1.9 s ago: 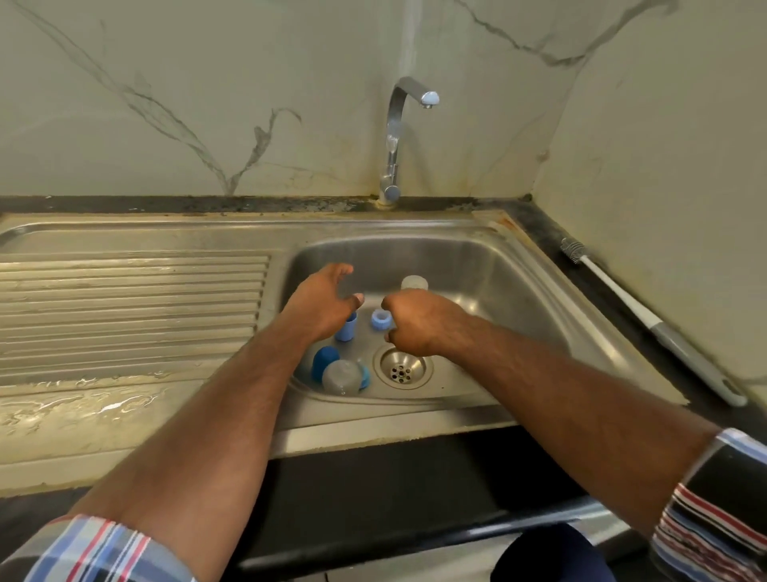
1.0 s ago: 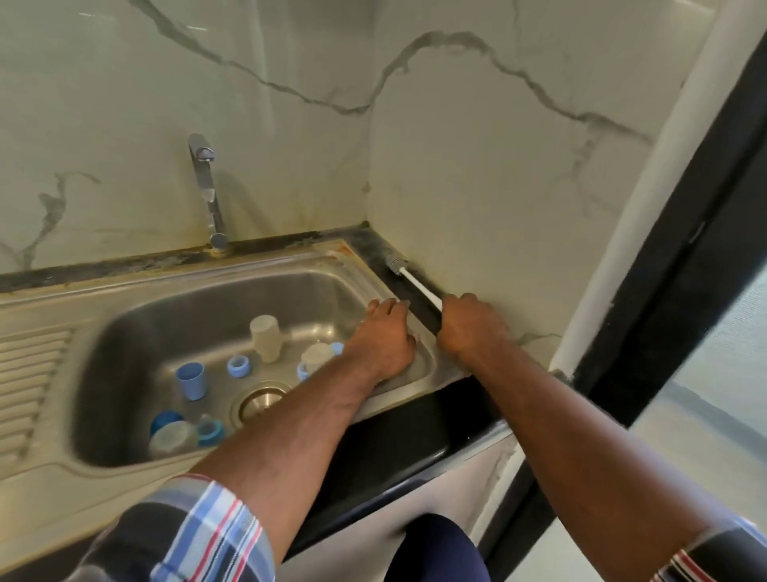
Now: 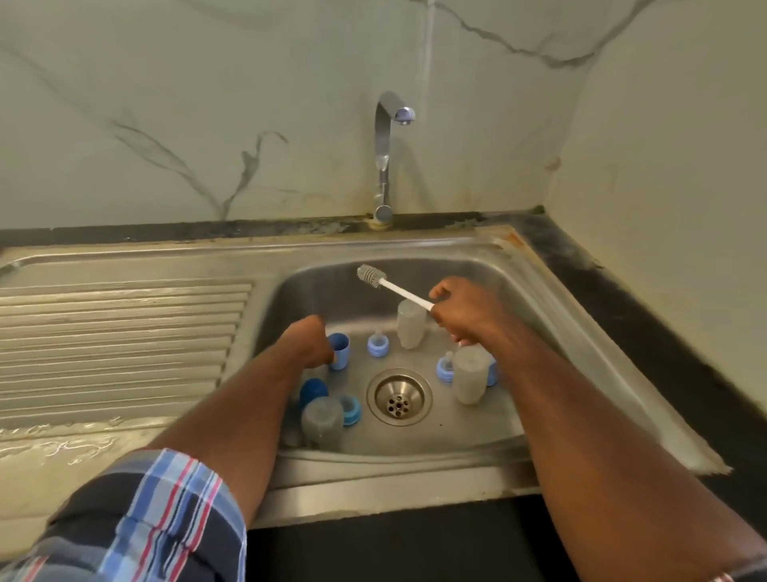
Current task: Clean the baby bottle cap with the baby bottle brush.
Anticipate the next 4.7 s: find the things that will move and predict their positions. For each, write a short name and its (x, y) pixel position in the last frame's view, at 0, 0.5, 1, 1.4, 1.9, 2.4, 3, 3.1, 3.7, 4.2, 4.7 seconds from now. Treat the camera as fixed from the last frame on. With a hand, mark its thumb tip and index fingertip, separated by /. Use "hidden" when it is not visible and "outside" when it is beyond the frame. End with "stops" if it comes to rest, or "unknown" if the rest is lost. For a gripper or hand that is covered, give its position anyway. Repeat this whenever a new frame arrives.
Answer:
white and grey bottle brush: (424, 304) (415, 298) (383, 284) (390, 296) (356, 284) (341, 304) (346, 289) (339, 300) (345, 303) (338, 308) (334, 297)
light blue bottle cap: (338, 350) (338, 319) (309, 283) (308, 283) (313, 271) (309, 273) (308, 268) (306, 269) stops
left hand: (334, 357)/(315, 330) (345, 331)/(327, 319) (322, 305)/(314, 275) (296, 270)/(305, 269) (319, 270)/(317, 262) (310, 273)/(301, 259) (311, 270)/(299, 256) (310, 269)/(298, 256) (302, 264)/(302, 257) (299, 266)/(304, 260) (302, 265)/(297, 258)
right hand: (438, 310)/(429, 305) (426, 302)/(418, 300) (394, 291)/(376, 270) (396, 301)/(375, 283) (390, 312)/(363, 272) (363, 305)/(344, 286) (373, 303)/(353, 275) (360, 309)/(343, 285) (356, 307)/(345, 288) (349, 313)/(336, 292) (358, 304)/(339, 279)

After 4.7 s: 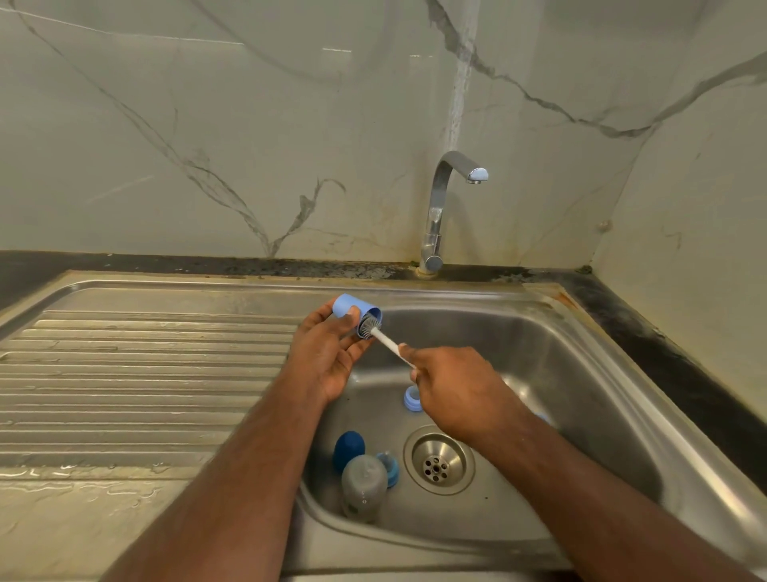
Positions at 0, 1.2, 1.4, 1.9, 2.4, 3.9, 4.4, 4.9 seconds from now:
white and grey bottle brush: (398, 350) (410, 359) (417, 351) (417, 372) (411, 365) (419, 353) (405, 361) (392, 353)
right hand: (417, 358)/(396, 330) (417, 360)/(399, 337) (425, 352)/(408, 327) (418, 371)/(404, 350) (417, 368)/(401, 345) (430, 356)/(410, 335) (410, 365)/(396, 341) (416, 372)/(394, 334)

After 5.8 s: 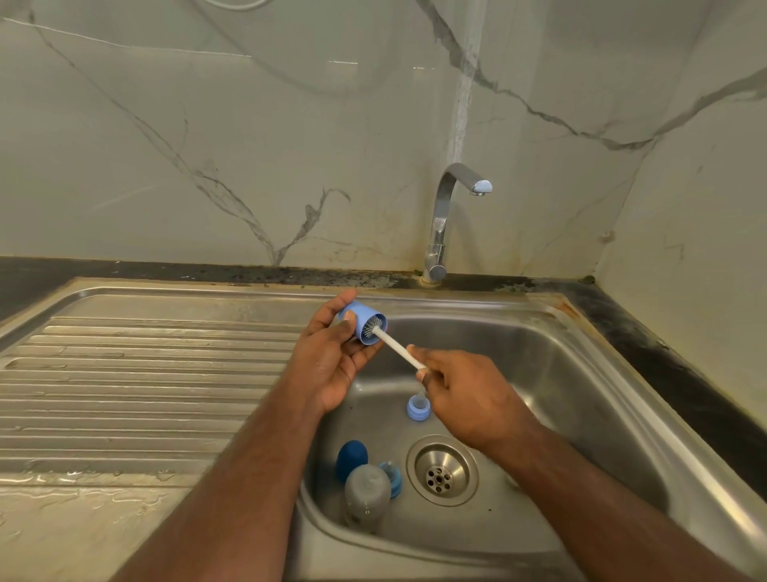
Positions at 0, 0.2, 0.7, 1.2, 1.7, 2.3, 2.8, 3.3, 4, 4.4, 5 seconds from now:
white and grey bottle brush: (412, 361) (401, 345) (415, 378) (403, 370) (405, 361) (444, 353) (426, 346) (421, 352) stops
light blue bottle cap: (364, 322) (362, 319) (361, 313) (361, 324) (366, 324) (344, 320) (370, 323) (363, 321) (370, 323) (368, 318) (357, 319)
left hand: (356, 318)/(359, 296) (354, 315)/(356, 295) (355, 312)/(355, 289) (350, 318)/(352, 298) (364, 318)/(362, 295) (345, 319)/(339, 308) (367, 323)/(366, 307) (361, 320)/(360, 303) (368, 317)/(368, 304) (361, 309)/(368, 305) (349, 310)/(359, 306)
right hand: (419, 361)/(405, 334) (425, 371)/(404, 324) (409, 370)/(388, 349) (411, 372)/(392, 349) (419, 367)/(396, 339) (450, 360)/(431, 335) (430, 353)/(417, 324) stops

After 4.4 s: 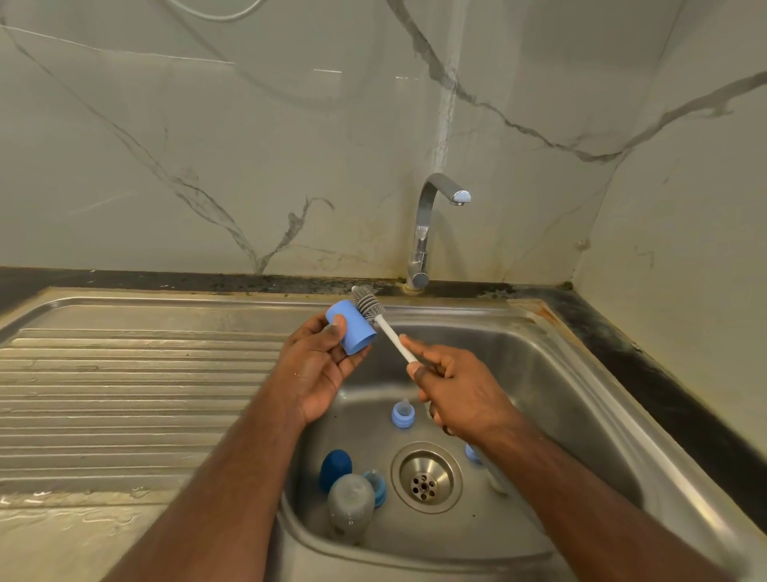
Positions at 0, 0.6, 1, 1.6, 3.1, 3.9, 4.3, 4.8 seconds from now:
white and grey bottle brush: (407, 355) (406, 360) (409, 357) (424, 356) (423, 361) (413, 360) stops
left hand: (344, 318)/(351, 313) (332, 319)/(343, 314) (342, 321)/(352, 315) (364, 351)/(355, 317) (360, 345)/(343, 317) (351, 337)/(335, 321) (356, 343)/(341, 319) (354, 345)/(342, 316)
right hand: (411, 361)/(400, 330) (413, 366)/(400, 335) (414, 361)/(403, 332) (428, 359)/(415, 332) (425, 364)/(411, 338) (413, 364)/(402, 335) (416, 361)/(403, 334) (412, 367)/(399, 338)

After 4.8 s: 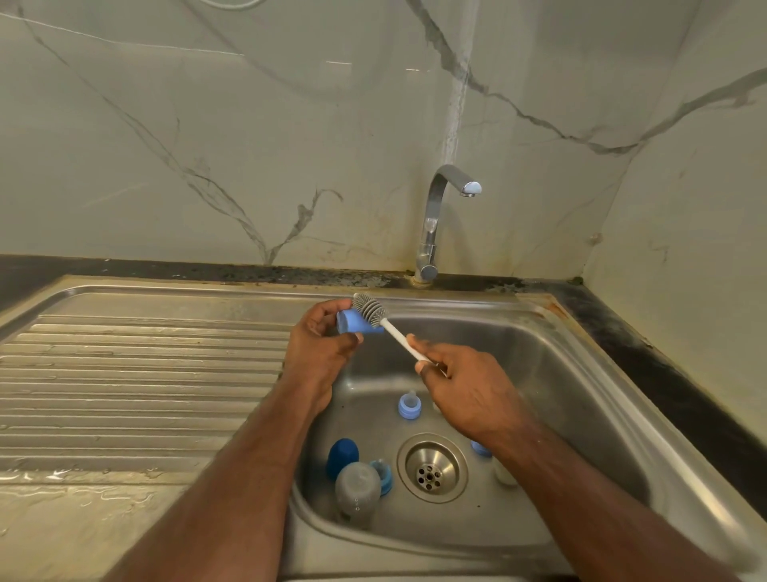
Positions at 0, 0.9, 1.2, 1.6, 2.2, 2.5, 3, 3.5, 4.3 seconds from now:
left hand: (361, 336)/(351, 307) (363, 331)/(352, 306) (358, 326)/(344, 308) (364, 330)/(353, 307) (361, 333)/(352, 306) (360, 334)/(346, 305) (364, 334)/(351, 307) (355, 321)/(355, 319) (368, 345)/(359, 305)

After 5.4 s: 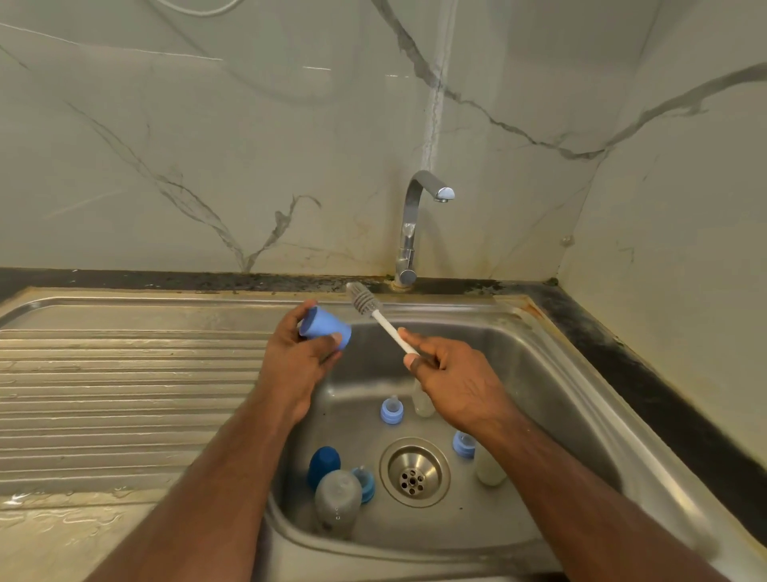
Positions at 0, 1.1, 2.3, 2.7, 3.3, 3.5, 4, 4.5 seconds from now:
white and grey bottle brush: (406, 347) (418, 381) (454, 385) (456, 384) (460, 384) (460, 383) (430, 357) (411, 361)
light blue bottle cap: (325, 328) (358, 359) (358, 409) stops
light blue bottle ring with nipple: (392, 410) (392, 410) (392, 410) (392, 410) (396, 415) (397, 416) (339, 343) (350, 345)
left hand: (336, 338)/(312, 305) (351, 369)/(361, 333) (343, 407)/(336, 388) (356, 388)/(357, 362) (396, 408)/(399, 399) (395, 411)/(399, 400) (332, 331)/(331, 325) (345, 326)/(354, 333)
right hand: (407, 351)/(397, 322) (428, 383)/(405, 367) (468, 389)/(443, 385) (472, 393)/(449, 390) (472, 393)/(453, 390) (472, 392)/(453, 389) (438, 360)/(423, 339) (426, 365)/(405, 343)

